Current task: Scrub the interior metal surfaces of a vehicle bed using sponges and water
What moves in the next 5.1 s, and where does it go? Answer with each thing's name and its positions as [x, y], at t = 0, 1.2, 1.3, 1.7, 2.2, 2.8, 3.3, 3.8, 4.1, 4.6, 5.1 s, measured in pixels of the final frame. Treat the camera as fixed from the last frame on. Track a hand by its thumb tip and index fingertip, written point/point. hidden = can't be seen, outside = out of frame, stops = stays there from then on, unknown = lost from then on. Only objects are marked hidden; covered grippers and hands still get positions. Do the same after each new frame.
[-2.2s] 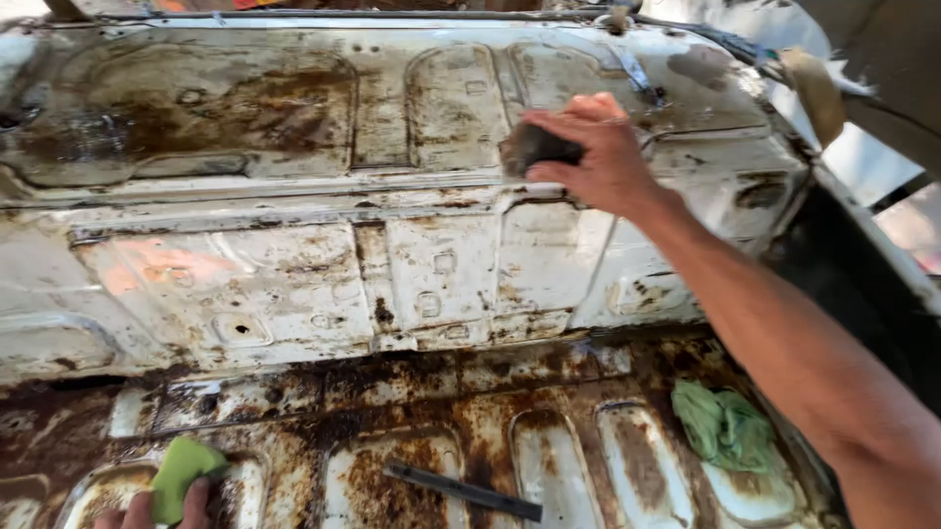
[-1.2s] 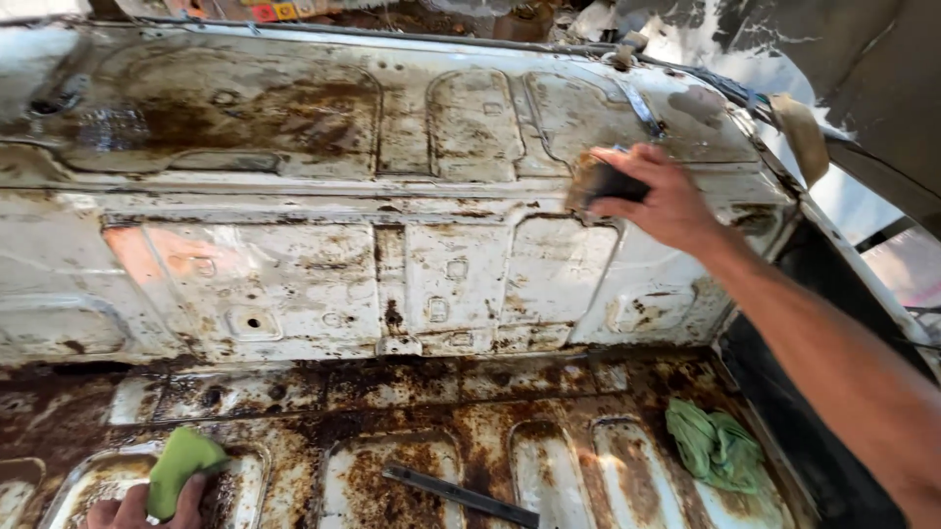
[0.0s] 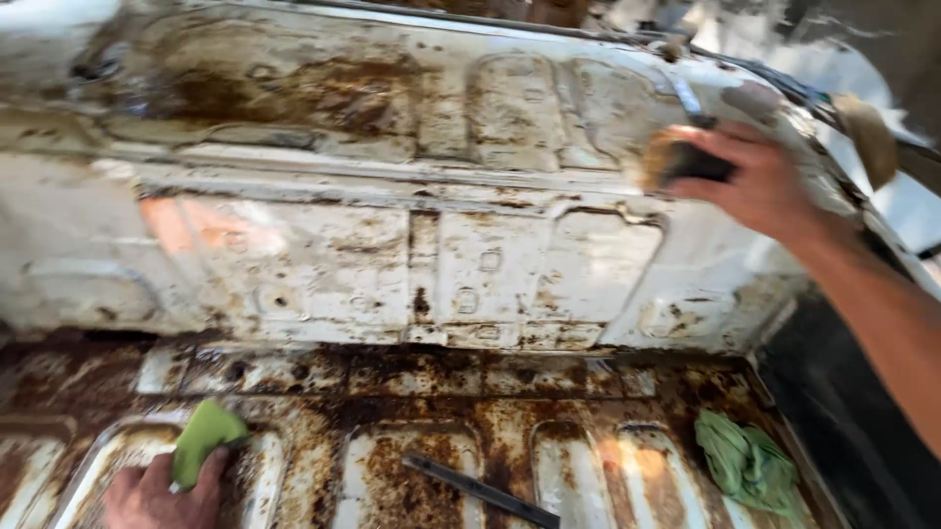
black scrub brush: [684, 162] [210, 119] [276, 127] [179, 111] [239, 121] [415, 135] [150, 148] [203, 151] [311, 158] [165, 147] [178, 149]
left hand: [220, 451]/[177, 456] [224, 452]/[196, 458] [223, 451]/[196, 462] [223, 448]/[199, 457] [226, 448]/[204, 459] [227, 445]/[205, 454] [226, 449]/[202, 456] [227, 443]/[202, 463] [220, 451]/[193, 466] stops
right hand: [663, 189]/[663, 126] [228, 152]/[205, 79] [280, 158]/[252, 85] [197, 147]/[171, 73] [253, 148]/[219, 81] [416, 167]/[397, 98] [163, 179]/[128, 112] [204, 177]/[168, 107] [307, 187]/[280, 126] [195, 178]/[158, 122] unknown

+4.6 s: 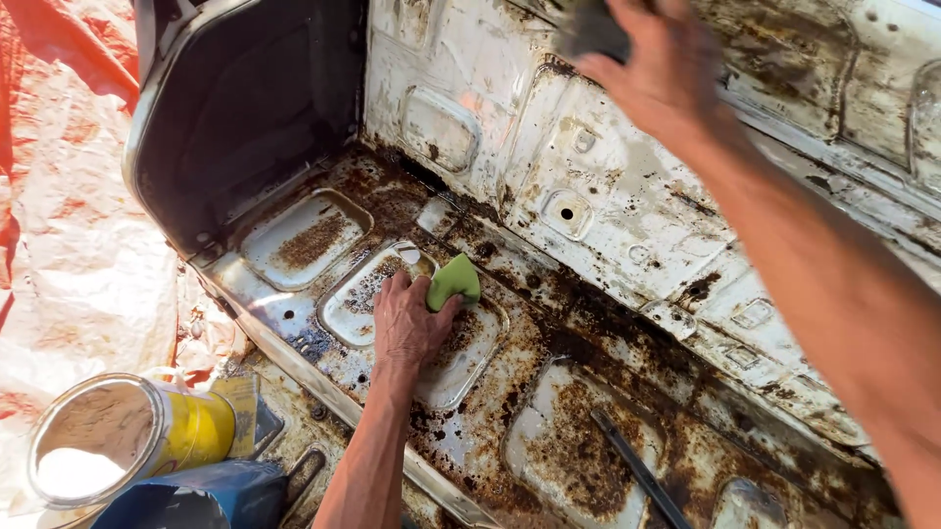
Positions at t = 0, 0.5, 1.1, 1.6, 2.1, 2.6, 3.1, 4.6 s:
black scrub brush: [593, 32] [597, 39] [601, 46] [738, 208] [616, 176] [604, 182] [588, 164] [532, 223]

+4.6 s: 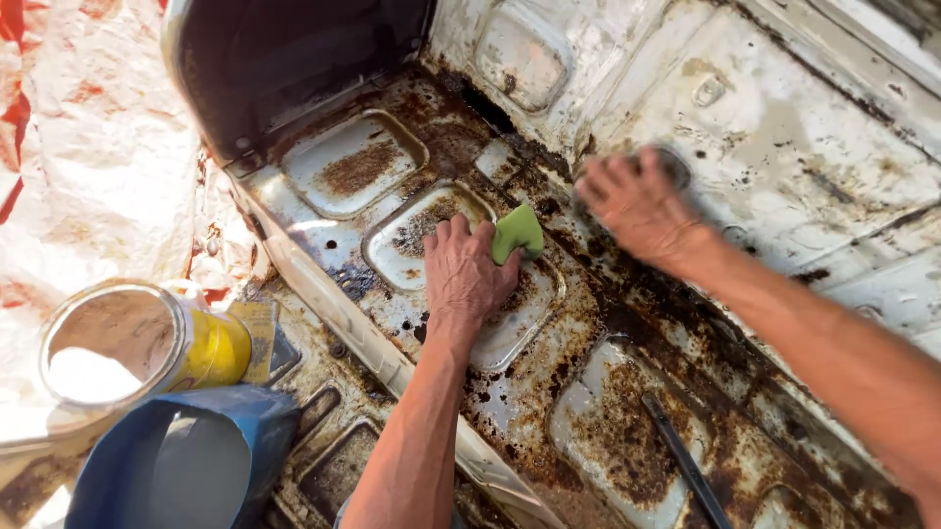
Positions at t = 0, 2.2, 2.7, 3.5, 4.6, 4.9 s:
black scrub brush: [625, 176] [695, 52] [670, 224] [839, 228] [822, 218] [759, 88]
left hand: [521, 254]/[489, 240] [515, 248]/[484, 239] [519, 248]/[489, 232] [524, 243]/[490, 233] [520, 244]/[485, 216] [521, 249]/[481, 239]
right hand: [611, 185]/[607, 181] [728, 66]/[700, 69] [647, 244]/[648, 215] [803, 234]/[830, 203] [788, 212]/[812, 182] [741, 122]/[767, 77]

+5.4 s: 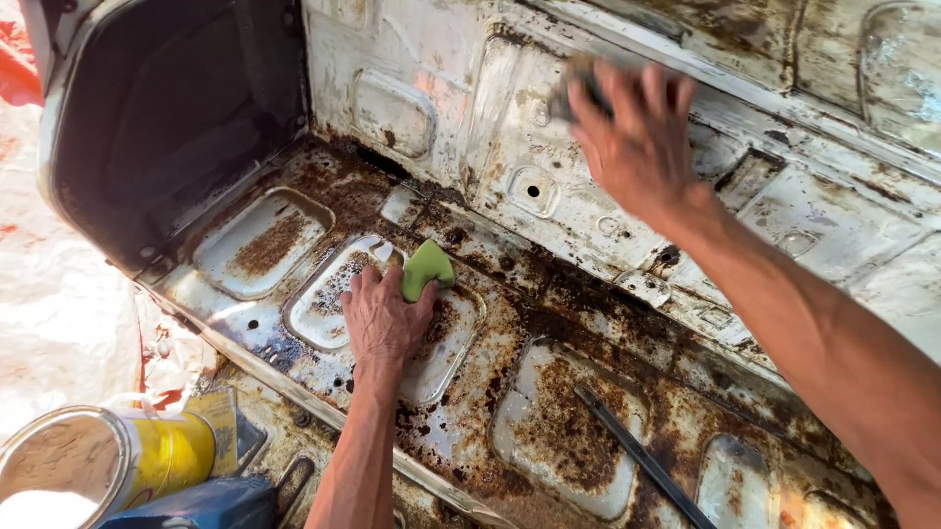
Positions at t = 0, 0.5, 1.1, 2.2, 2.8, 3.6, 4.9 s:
black scrub brush: [582, 91] [588, 171] [574, 229] [589, 253] [654, 238] [656, 249] [692, 233]
right hand: [567, 131]/[568, 97] [589, 185]/[579, 182] [583, 250]/[563, 225] [588, 272]/[584, 256] [647, 245]/[646, 222] [647, 249]/[659, 225] [664, 238]/[680, 214]

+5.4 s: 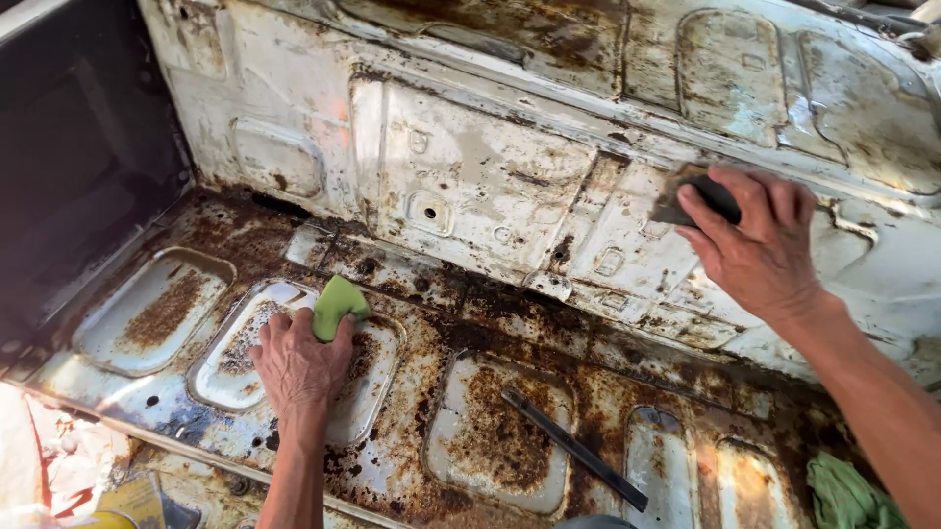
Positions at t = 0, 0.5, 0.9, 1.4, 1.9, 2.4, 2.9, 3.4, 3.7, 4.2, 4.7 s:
black scrub brush: [697, 198] [528, 95] [753, 146] [519, 88] [495, 60] [706, 143] [622, 220] [653, 265] [673, 188] [620, 225] [736, 216]
green sponge: [338, 306] [336, 305] [335, 305] [331, 312] [326, 310] [325, 314] [315, 315] [322, 314] [322, 312] [328, 318] [350, 198]
left hand: [353, 318]/[315, 325] [349, 318]/[313, 320] [347, 320]/[313, 322] [342, 324]/[307, 336] [340, 330]/[301, 330] [338, 326]/[298, 333] [325, 325]/[284, 329] [332, 328]/[292, 332] [333, 330]/[297, 330] [338, 335]/[304, 320] [341, 217]/[329, 185]
right hand: [677, 224]/[676, 181] [518, 125]/[520, 76] [720, 173]/[730, 136] [507, 115]/[509, 82] [477, 106]/[482, 71] [670, 168]/[676, 138] [598, 243]/[621, 202] [624, 268]/[666, 241] [625, 217]/[667, 180] [586, 237]/[616, 206] [722, 226]/[740, 199]

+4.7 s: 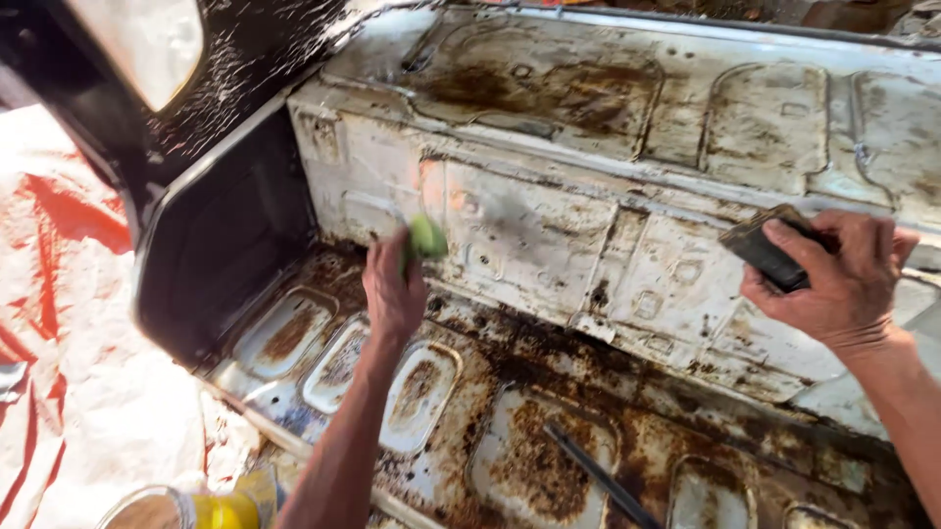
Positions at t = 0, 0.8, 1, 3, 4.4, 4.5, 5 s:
black scrub brush: [775, 247] [787, 249] [785, 253] [666, 314] [456, 390] [444, 448] [466, 368]
green sponge: [425, 238] [699, 254] [632, 327] [252, 494] [394, 386] stops
left hand: [418, 252]/[410, 228] [682, 278]/[698, 263] [610, 334]/[629, 331] [256, 496]/[255, 473] [391, 395]/[387, 364] stops
right hand: [765, 257]/[773, 230] [759, 263]/[779, 228] [764, 262]/[783, 230] [656, 330]/[648, 291] [458, 411]/[455, 386] [442, 474]/[426, 447] [463, 388]/[464, 362]

